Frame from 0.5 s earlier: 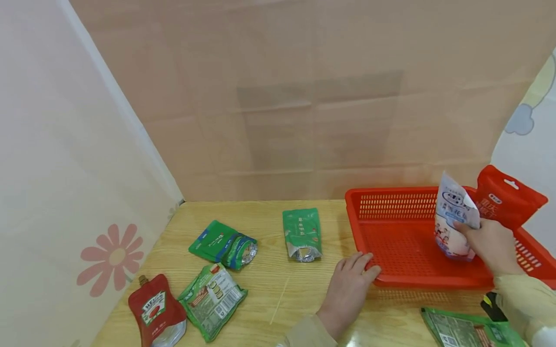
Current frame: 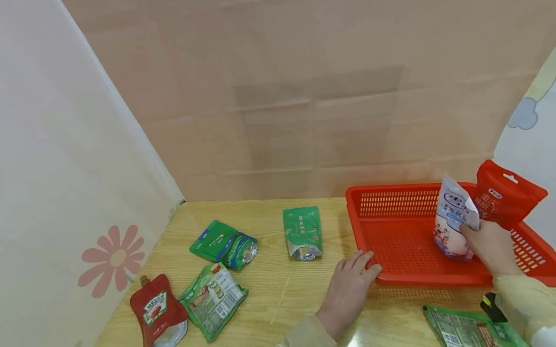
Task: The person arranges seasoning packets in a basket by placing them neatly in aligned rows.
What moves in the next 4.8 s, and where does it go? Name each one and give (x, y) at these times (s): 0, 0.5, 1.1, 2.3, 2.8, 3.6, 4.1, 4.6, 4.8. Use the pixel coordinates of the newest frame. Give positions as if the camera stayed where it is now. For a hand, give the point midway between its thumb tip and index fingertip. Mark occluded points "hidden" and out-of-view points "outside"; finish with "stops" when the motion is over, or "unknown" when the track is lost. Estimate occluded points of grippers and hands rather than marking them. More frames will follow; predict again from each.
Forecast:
left hand: (382, 276) (383, 277) (384, 278) (388, 279) (391, 280) (392, 280) (391, 280) (392, 273) (370, 249)
right hand: (477, 225) (484, 229) (484, 232) (482, 237) unknown

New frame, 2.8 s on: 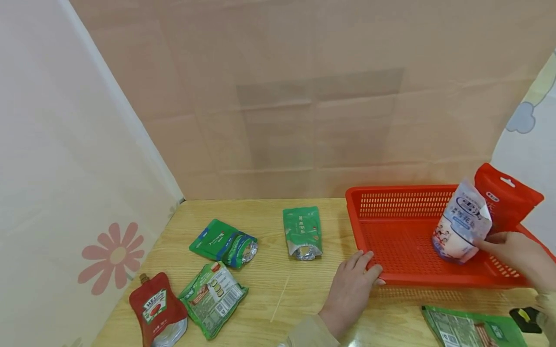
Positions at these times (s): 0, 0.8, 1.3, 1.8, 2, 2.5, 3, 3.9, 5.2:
left hand: (390, 280) (391, 280) (390, 279) (391, 272) (370, 249) (277, 201) (217, 231) (214, 249) (208, 245)

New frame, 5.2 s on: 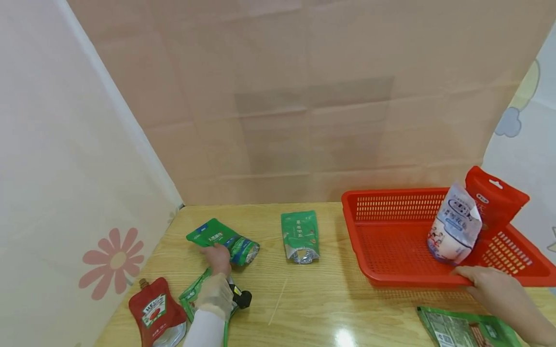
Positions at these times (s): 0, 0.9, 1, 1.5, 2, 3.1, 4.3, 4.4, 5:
green salt bag with blue stripe: (223, 242) (245, 226) (250, 225) (277, 224) (299, 239) (339, 275) (352, 281) (354, 279) (374, 246)
left hand: (208, 249) (234, 227) (239, 226) (263, 223) (285, 234) (323, 259) (336, 265) (334, 265) (346, 273)
right hand: (464, 288) (450, 282) (447, 277) (421, 269) (410, 263) (363, 295) (366, 301) (368, 298) (377, 266)

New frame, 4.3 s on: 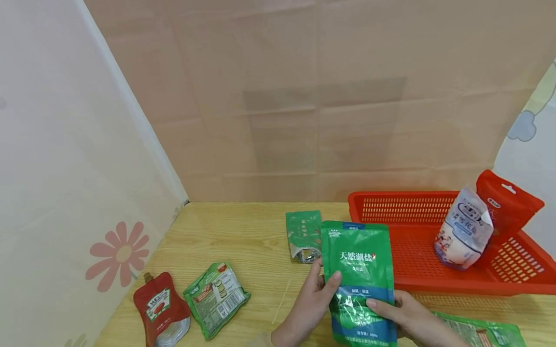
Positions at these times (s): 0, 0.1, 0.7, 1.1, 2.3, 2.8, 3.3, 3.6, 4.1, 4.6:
green salt bag with blue stripe: (359, 282) (361, 281) (382, 248) (381, 248) (389, 256) (391, 260) (395, 257) (400, 255) (396, 259) (407, 253)
left hand: (342, 266) (340, 265) (352, 274) (358, 277) (347, 271) (344, 265) (352, 267) (371, 286) (357, 282) (368, 278)
right hand: (371, 303) (374, 300) (384, 268) (382, 268) (405, 254) (400, 262) (403, 262) (404, 260) (400, 266) (407, 259)

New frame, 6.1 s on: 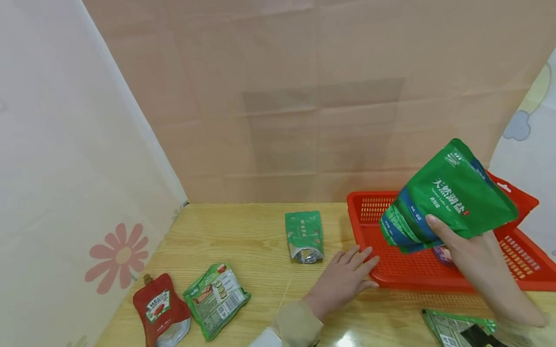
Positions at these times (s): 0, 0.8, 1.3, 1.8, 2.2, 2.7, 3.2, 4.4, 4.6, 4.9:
green salt bag with blue stripe: (446, 200) (442, 205) (438, 221) (436, 226) stops
left hand: (384, 274) (398, 287) stops
right hand: (442, 209) (452, 210) (453, 224) (451, 227) (450, 232) (451, 232) (456, 228) (461, 228) (454, 248) (447, 277)

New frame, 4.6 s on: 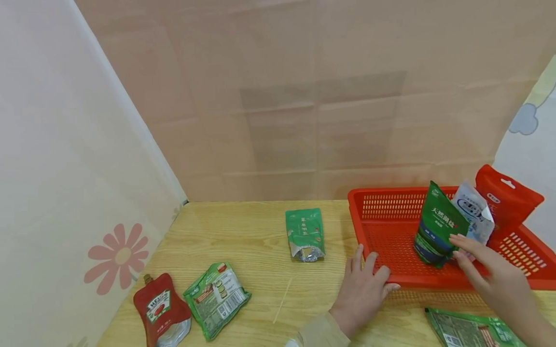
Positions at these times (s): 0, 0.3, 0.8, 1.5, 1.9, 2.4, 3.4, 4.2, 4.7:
light green salt pouch: (305, 235) (305, 235) (305, 235) (305, 235) (305, 235) (305, 235) (306, 236) (301, 210) (309, 201)
left hand: (401, 286) (401, 285) (402, 285) (400, 289) (373, 247) (302, 238) (306, 245) (302, 224) (306, 220)
right hand: (458, 247) (450, 275) (450, 287) (457, 289) (458, 288) (459, 286) (458, 286) (456, 287) (450, 286)

